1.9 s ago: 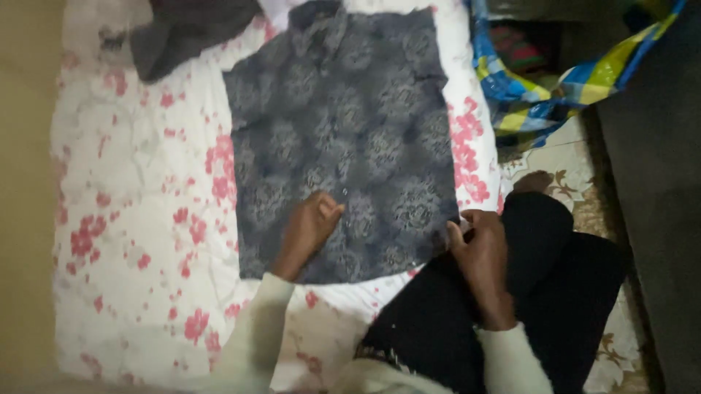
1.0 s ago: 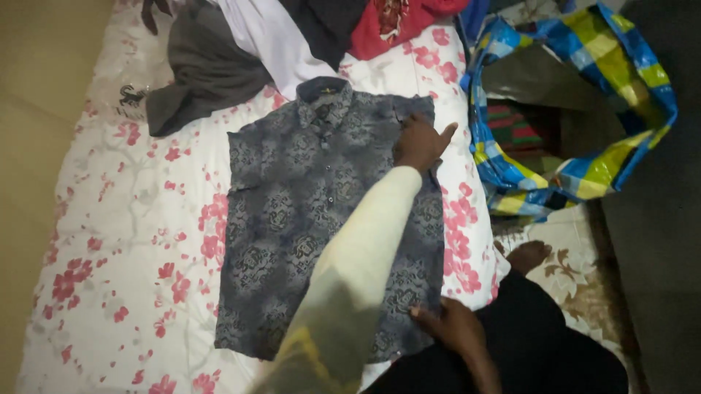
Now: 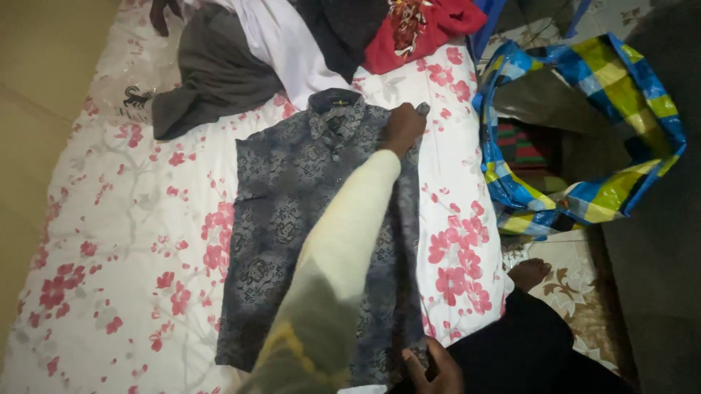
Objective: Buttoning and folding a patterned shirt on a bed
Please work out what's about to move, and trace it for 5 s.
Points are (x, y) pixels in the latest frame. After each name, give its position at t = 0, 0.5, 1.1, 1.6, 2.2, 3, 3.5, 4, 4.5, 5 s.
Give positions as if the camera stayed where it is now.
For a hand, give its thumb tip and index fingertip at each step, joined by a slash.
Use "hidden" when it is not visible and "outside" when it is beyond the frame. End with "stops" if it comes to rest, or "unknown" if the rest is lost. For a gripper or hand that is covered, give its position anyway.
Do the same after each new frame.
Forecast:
dark grey patterned shirt: (326, 241) (328, 244) (324, 244) (326, 242) (328, 239) (339, 234) (337, 232) stops
left hand: (423, 116)/(413, 114) (414, 118)/(403, 119) (395, 117)/(393, 118) (404, 112)/(404, 118) (426, 109)/(428, 113) (393, 131)/(403, 109) (394, 127)/(392, 106) (375, 122)/(377, 109) (393, 117)/(390, 98) (423, 114)/(410, 131)
right hand: (405, 352)/(411, 342) (407, 355)/(411, 343) (403, 356)/(409, 343) (408, 354)/(415, 342) (413, 351)/(417, 343) (430, 337)/(433, 328) (433, 338)/(432, 327) (434, 344)/(434, 337) (387, 371)/(390, 350) (427, 343)/(443, 334)

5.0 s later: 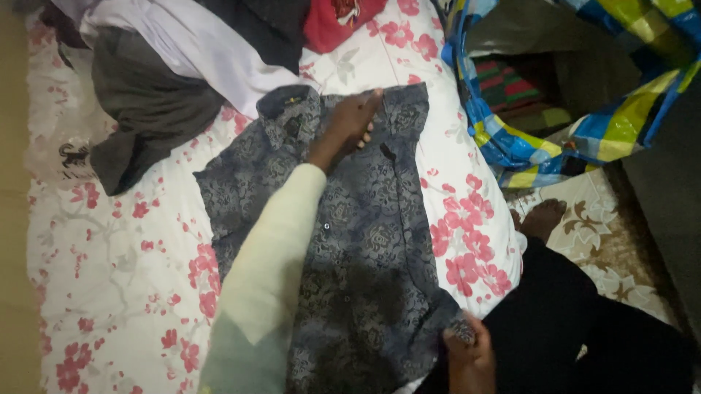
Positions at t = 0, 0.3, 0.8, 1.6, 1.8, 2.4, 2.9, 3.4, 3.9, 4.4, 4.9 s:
dark grey patterned shirt: (326, 241) (327, 240) (328, 240) (331, 243) (328, 244) (342, 240) (331, 226) (319, 222) (291, 207) (306, 219) (312, 218)
left hand: (383, 91)/(376, 111) (417, 118)/(413, 115) (391, 101)/(388, 113) (406, 82)/(410, 70) (391, 105)/(388, 83) (459, 59)/(451, 37) (410, 98)/(390, 94) (412, 103)/(399, 99) (362, 73)/(374, 59) (411, 79)/(413, 70) (412, 93)/(411, 70)
right hand: (448, 333)/(463, 316) (453, 326)/(472, 303) (446, 326)/(475, 299) (446, 320)/(460, 297) (433, 323)/(457, 293) (428, 321)/(452, 292) (457, 268)/(471, 248) (434, 160)/(448, 161) (398, 164)/(426, 149) (429, 161)/(432, 163) (423, 176)/(460, 164)

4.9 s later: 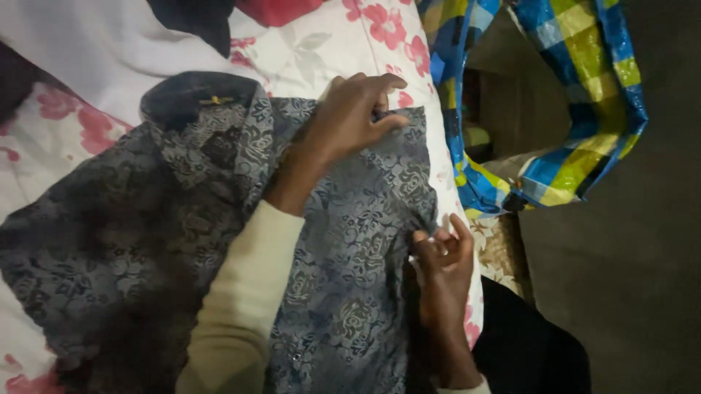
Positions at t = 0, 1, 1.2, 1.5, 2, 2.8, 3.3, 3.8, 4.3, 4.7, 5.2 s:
dark grey patterned shirt: (257, 295) (248, 297) (246, 304) (263, 307) (279, 346) (284, 325) (289, 321) (299, 291) (292, 340) (241, 371) (223, 365)
left hand: (410, 123)/(407, 88) (413, 98)/(414, 94) (412, 106)/(410, 100) (402, 104)/(399, 105) (400, 124)/(395, 96) outside outside outside (132, 322)/(116, 307) (26, 299)/(16, 315) (25, 343)/outside
right hand: (421, 236)/(451, 216) (425, 237)/(423, 233) (428, 236)/(425, 234) (425, 229)/(429, 227) (437, 319)/(439, 306) (451, 371)/(456, 366) (462, 366)/(468, 367) (487, 344)/(492, 321) (504, 379)/(505, 363) (338, 291)/(340, 274) (69, 214)/(111, 206)

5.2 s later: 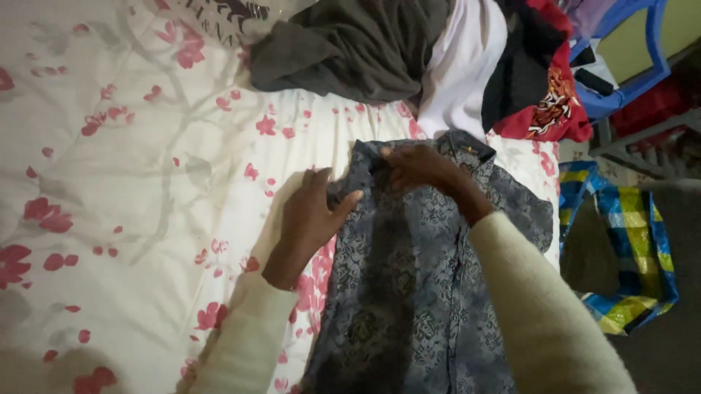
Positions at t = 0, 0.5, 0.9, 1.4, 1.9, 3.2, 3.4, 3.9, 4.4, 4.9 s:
dark grey patterned shirt: (422, 279) (412, 267) (412, 266) (412, 268) (415, 269) (420, 277) (428, 284) (431, 286) (448, 296) (450, 296)
left hand: (356, 194)/(330, 169) (329, 197)/(314, 184) (364, 218)/(348, 223) (371, 206)/(344, 192) (383, 220)/(357, 188) (363, 207)/(342, 178) (365, 212)/(339, 177) (368, 217)/(332, 174) (378, 213)/(373, 176) (395, 230)/(369, 189)
right hand: (389, 151)/(389, 161) (382, 105)/(363, 103) (381, 146)/(379, 136) (399, 140)/(394, 134) (412, 115)/(414, 120) (389, 153)/(394, 131) (353, 173)/(356, 149) (373, 172)/(373, 144) (557, 274)/(574, 253) (524, 244)/(545, 226)

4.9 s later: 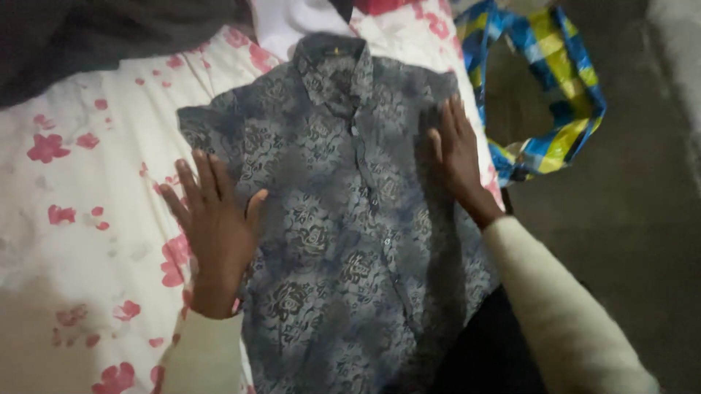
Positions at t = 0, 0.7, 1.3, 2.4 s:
dark grey patterned shirt: (367, 224) (356, 210) (359, 207) (362, 236)
left hand: (268, 190)/(215, 157) (263, 181)/(216, 149) (233, 161)/(216, 149) (218, 184)/(208, 167)
right hand: (432, 128)/(444, 99) (430, 120)/(449, 100) (432, 120)/(449, 99) (476, 203)/(479, 190)

